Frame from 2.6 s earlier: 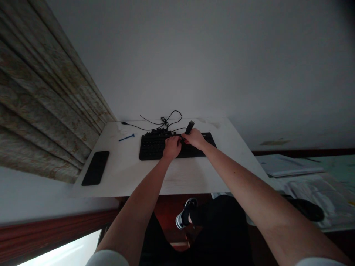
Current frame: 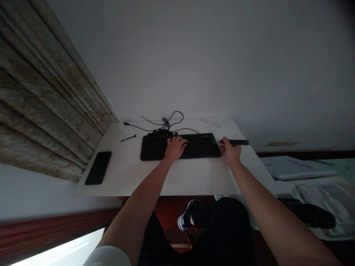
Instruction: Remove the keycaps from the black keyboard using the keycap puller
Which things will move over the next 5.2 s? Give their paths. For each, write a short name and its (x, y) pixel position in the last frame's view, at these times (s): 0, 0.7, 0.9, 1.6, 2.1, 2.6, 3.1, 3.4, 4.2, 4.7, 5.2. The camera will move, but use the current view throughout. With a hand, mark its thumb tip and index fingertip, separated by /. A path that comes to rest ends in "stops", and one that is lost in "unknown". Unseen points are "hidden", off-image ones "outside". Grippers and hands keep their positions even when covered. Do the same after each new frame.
black-handled keycap puller: (233, 143) (230, 144) (230, 144) (231, 143) (205, 132) (195, 132) (194, 132) (192, 132) (191, 133) (191, 133) (196, 132)
black keycap: (187, 143) (167, 129) hidden hidden hidden hidden hidden hidden hidden hidden hidden
left hand: (186, 145)/(187, 143) (167, 134)/(168, 129) (179, 142)/(182, 137) (184, 147)/(181, 142) stops
right hand: (223, 138)/(222, 142) (222, 140)/(220, 145) (221, 140)/(220, 144) (221, 139)/(221, 142) (195, 135)/(196, 137) (187, 136)/(190, 140) (186, 138)/(188, 139) (186, 139)/(188, 141) (187, 141)/(187, 141) (185, 141)/(186, 141) (185, 137)/(188, 138)

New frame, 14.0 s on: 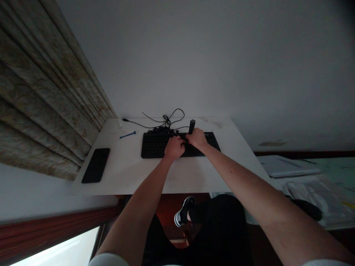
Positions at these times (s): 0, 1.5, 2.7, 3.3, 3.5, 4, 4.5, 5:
left hand: (182, 145)/(186, 143) (183, 140)/(183, 138) (186, 142)/(185, 141) (190, 143)/(187, 141) stops

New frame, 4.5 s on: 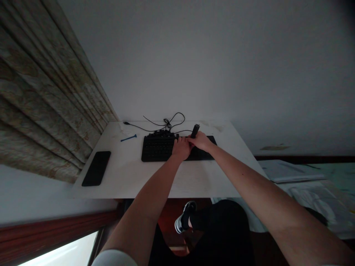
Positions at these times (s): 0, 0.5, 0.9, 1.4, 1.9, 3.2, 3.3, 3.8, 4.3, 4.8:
black-handled keycap puller: (194, 133) (193, 134) (195, 133) (222, 124) (232, 135) (174, 124) (179, 122) (221, 134) (206, 135) (201, 134)
black keycap: hidden hidden hidden hidden (214, 128) (170, 128) hidden hidden hidden hidden
right hand: (187, 141)/(187, 142) (187, 141)/(187, 142) (188, 137)/(189, 139) (207, 126)/(208, 128) (222, 137)/(220, 137) (171, 127)/(174, 130) (174, 124)/(177, 128) (212, 131)/(211, 138) (196, 139)/(198, 140) (192, 140)/(195, 140)

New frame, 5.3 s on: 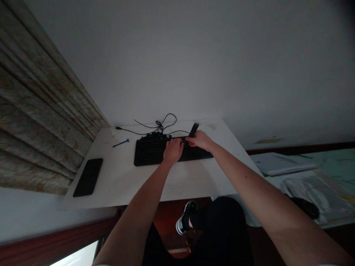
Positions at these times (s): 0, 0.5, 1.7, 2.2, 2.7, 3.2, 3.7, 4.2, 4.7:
black-handled keycap puller: (192, 133) (193, 133) (190, 135) (190, 135) (191, 133) (212, 123) (226, 144) stops
black keycap: hidden hidden hidden hidden hidden (185, 143) (181, 140) (157, 134) hidden
left hand: (183, 144)/(182, 144) (185, 147)/(184, 145) (186, 146)/(185, 144) (186, 146)/(185, 144) (187, 147)/(185, 145) (185, 144)/(185, 141) (179, 142)/(182, 138) (158, 135)/(159, 134) (173, 140)/(174, 136)
right hand: (185, 140)/(187, 141) (185, 140)/(186, 141) (185, 140)/(185, 143) (185, 139)/(185, 142) (185, 135)/(184, 138) (202, 126)/(202, 128) (217, 142)/(215, 147) stops

